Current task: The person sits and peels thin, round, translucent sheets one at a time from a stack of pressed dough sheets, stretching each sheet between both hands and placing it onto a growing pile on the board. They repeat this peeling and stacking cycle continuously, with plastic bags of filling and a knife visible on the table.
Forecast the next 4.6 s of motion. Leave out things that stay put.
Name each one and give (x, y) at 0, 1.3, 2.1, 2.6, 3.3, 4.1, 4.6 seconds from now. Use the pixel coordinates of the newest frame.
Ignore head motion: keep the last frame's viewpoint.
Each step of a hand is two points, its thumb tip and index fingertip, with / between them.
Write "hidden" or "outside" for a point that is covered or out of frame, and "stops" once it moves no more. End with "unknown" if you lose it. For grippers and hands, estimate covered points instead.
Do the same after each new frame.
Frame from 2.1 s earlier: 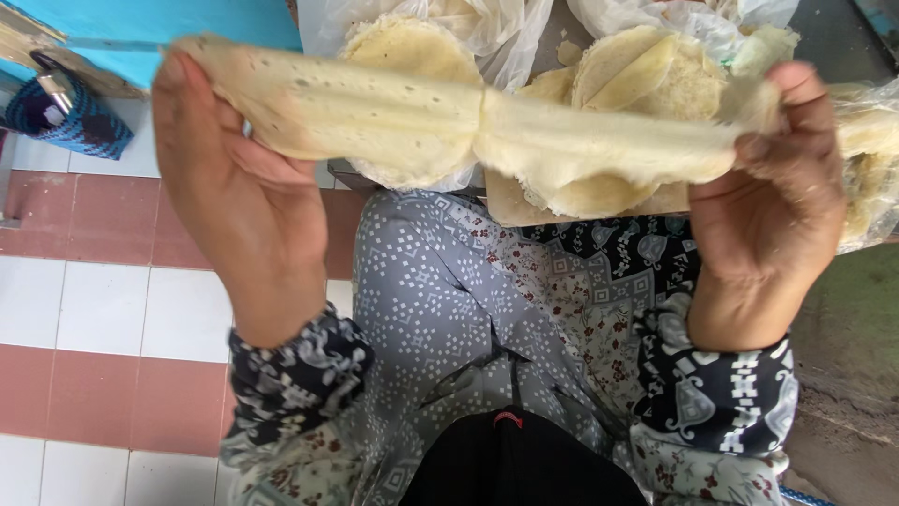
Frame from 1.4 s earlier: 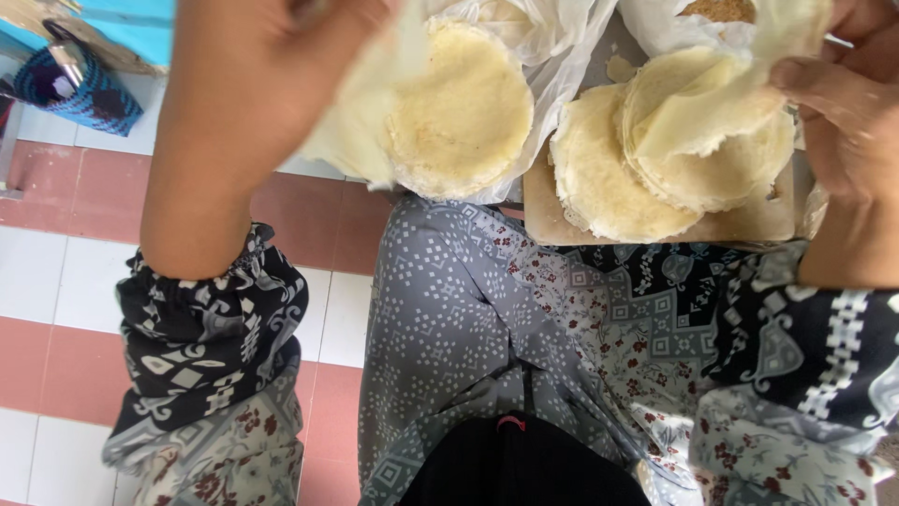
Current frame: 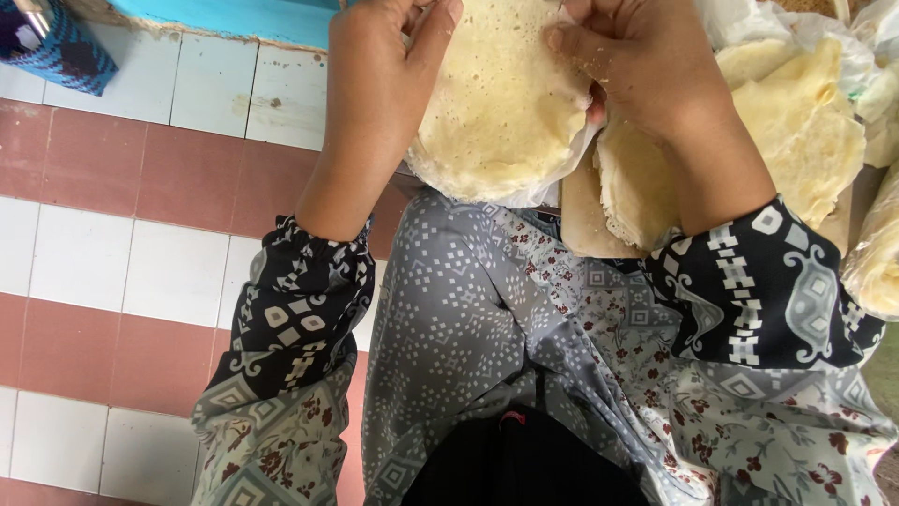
thin round dough sheet: (798, 126) (737, 158) (552, 257) (506, 90) (499, 83) (517, 108) (495, 105)
left hand: (451, 5)/(440, 17) (734, 195)/(732, 106) (545, 241)/(555, 222) (472, 21)/(465, 34) outside (512, 46)/(530, 20) (511, 59)/(532, 31)
right hand: (554, 30)/(563, 38) (758, 113)/(767, 107) (604, 250)/(582, 229) (549, 48)/(548, 62) (533, 15)/(543, 16) (575, 88)/(563, 65) (545, 120)/(542, 101)

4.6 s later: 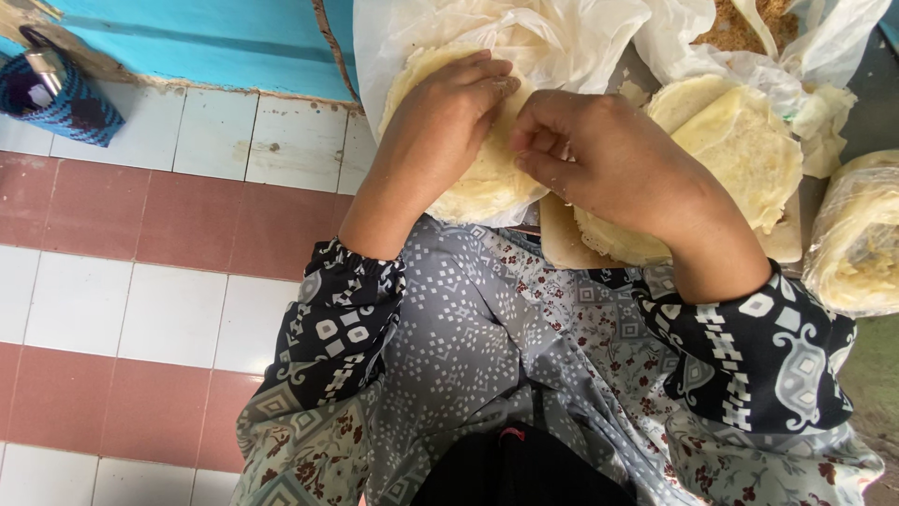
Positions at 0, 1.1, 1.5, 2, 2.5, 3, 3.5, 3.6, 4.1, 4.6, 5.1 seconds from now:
thin round dough sheet: (730, 148) (730, 148) (730, 148) (675, 176) (804, 218) (733, 275) (543, 273) (519, 300) (495, 285) (460, 122) (465, 132)
left hand: (494, 104)/(512, 80) (468, 210)/(484, 192) (582, 231)/(600, 208) (608, 152)/(642, 108) (612, 162)/(639, 128) (703, 261)/(709, 182) (525, 241)/(541, 240) (522, 268)/(533, 269) (451, 253)/(458, 246) (432, 161)/(436, 143) (405, 188)/(425, 172)
right hand: (527, 155)/(522, 138) (607, 186)/(598, 162) (671, 226)/(678, 203) (665, 173)/(651, 142) (842, 261)/(849, 241) (763, 225)/(772, 177) (595, 265)/(586, 238) (581, 272)/(566, 252) (564, 250)/(546, 238) (514, 155)/(499, 143) (522, 209)/(506, 185)

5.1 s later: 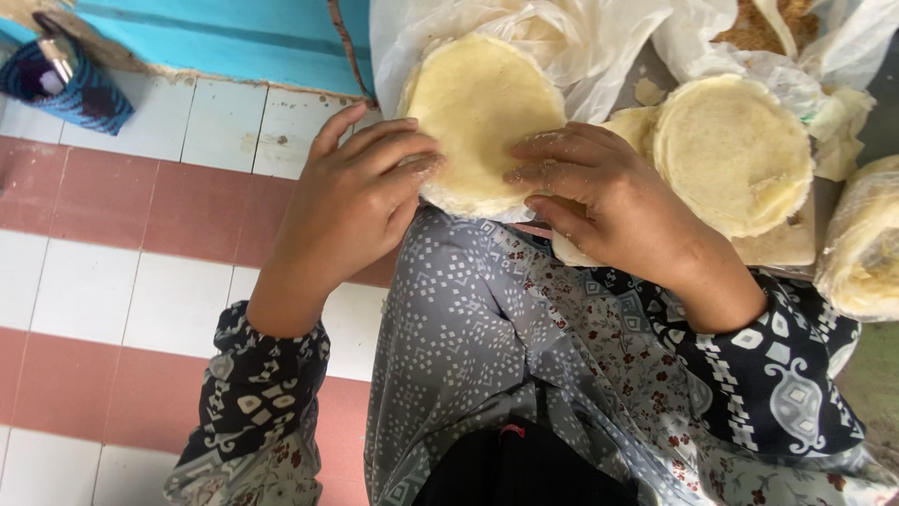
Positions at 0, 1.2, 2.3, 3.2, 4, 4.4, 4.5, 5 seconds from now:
thin round dough sheet: (732, 155) (734, 162) (619, 204) (489, 125) (490, 129) (494, 144) stops
left hand: (419, 182)/(439, 166) (661, 244)/(673, 207) (568, 205)/(579, 192) (453, 66)/(462, 47) (430, 75)/(432, 56) (427, 82)/(424, 48) (426, 83)/(421, 53) (434, 109)/(435, 89)
right hand: (536, 207)/(521, 181) (762, 145)/(758, 151) (693, 154)/(676, 124) (522, 66)/(523, 49) (518, 77)/(520, 64) (490, 70)/(496, 63) (496, 60)/(494, 59) (677, 140)/(679, 131)

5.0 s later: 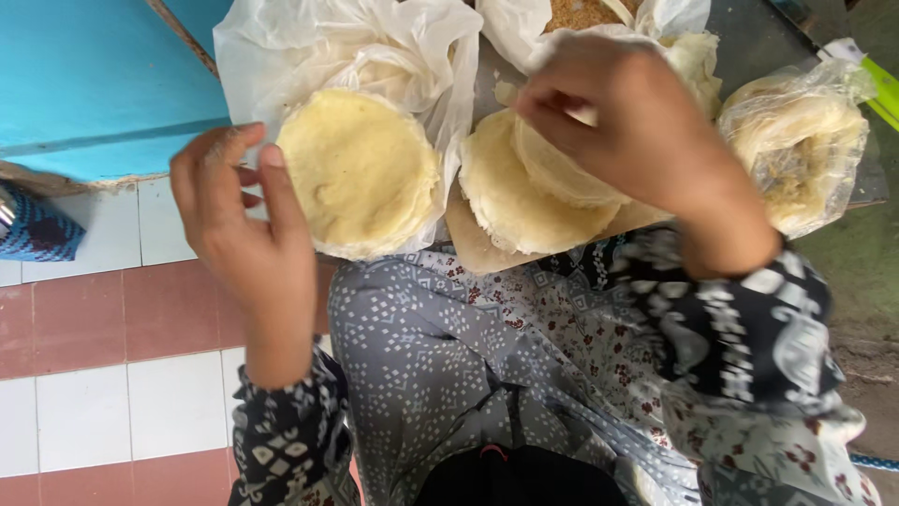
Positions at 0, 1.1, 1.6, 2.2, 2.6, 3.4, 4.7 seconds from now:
thin round dough sheet: (565, 166) (574, 130) (576, 155) (564, 144) (594, 124) (569, 126) (601, 125)
left hand: (285, 156)/(278, 138) (533, 223)/(540, 193) (542, 221)/(544, 182) (545, 222)/(544, 186) (562, 224)/(550, 172) (494, 172)/(518, 167) (510, 167)/(521, 177)
right hand: (527, 115)/(525, 107) (563, 177)/(571, 171) (593, 128)/(593, 118) (564, 161)/(575, 156) (640, 80)/(644, 74) (556, 172)/(526, 155) (725, 59)/(711, 63)

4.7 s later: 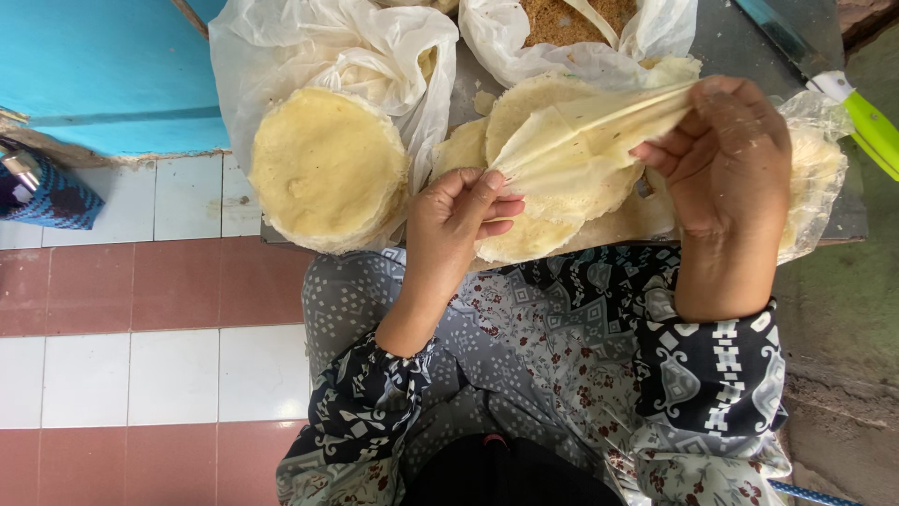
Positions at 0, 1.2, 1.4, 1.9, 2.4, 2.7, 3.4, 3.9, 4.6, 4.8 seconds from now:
thin round dough sheet: (583, 141) (513, 247) (395, 231) (311, 186) (349, 151) (358, 151) (322, 154) stops
thin round dough sheet: hidden hidden hidden (434, 192) (434, 192) (434, 192) (511, 195) (495, 182) (491, 194) (437, 214)
left hand: (491, 176)/(504, 187) (512, 258)/(491, 180) (366, 244)/(395, 213) (240, 167)/(233, 151) (280, 89)/(273, 81) (300, 82)/(288, 76) (477, 173)/(454, 137) (461, 171)/(469, 173) (470, 232)/(485, 214) (414, 237)/(419, 217)
right hand: (714, 83)/(698, 86) (578, 197)/(575, 182) (401, 172)/(406, 159) (366, 150)/(359, 143) (382, 86)/(389, 79) (387, 95)/(396, 86) (526, 186)/(523, 158) (515, 180)/(518, 148) (553, 134)/(545, 125) (492, 170)/(490, 149)

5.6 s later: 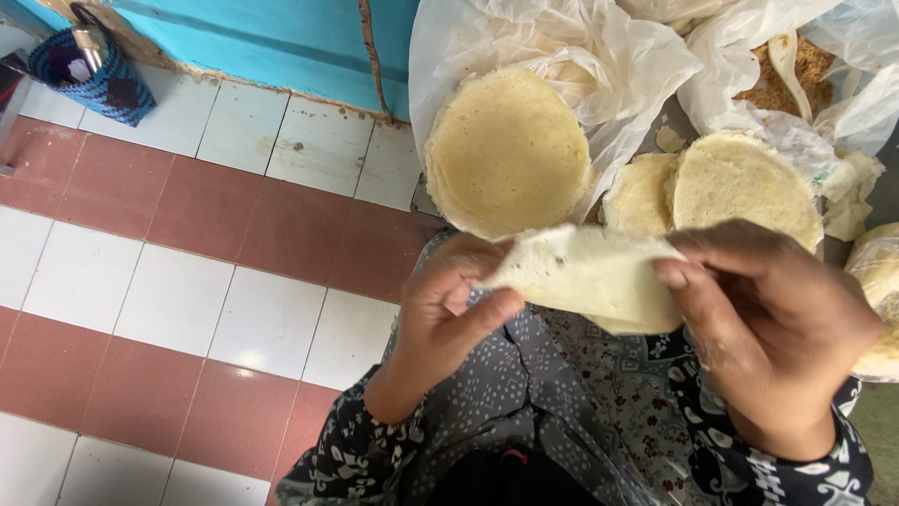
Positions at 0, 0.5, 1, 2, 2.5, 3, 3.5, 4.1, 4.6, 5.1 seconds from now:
thin round dough sheet: (590, 278) (527, 159) (520, 159) (513, 175) (513, 175) (513, 175) (513, 175) hidden hidden hidden
thin round dough sheet: (744, 190) (744, 190) (744, 190) (704, 246) (747, 219) (828, 230) (530, 181) (522, 149) (499, 132) (499, 132)
left hand: (513, 296)/(510, 279) (464, 107)/(457, 101) (460, 96)/(446, 90) (678, 231)/(636, 243) (693, 255)/(688, 233) (639, 177)/(673, 181) (474, 196)/(479, 187) (474, 126)/(472, 87) (403, 175)/(411, 138) (400, 173)/(397, 164)
right hand: (679, 252)/(682, 243) (572, 96)/(576, 100) (573, 111)/(581, 109) (748, 229)/(753, 225) (794, 211)/(789, 210) outside (570, 133)/(565, 135) (555, 99)/(554, 87) (501, 203)/(503, 192) (491, 238)/(482, 214)

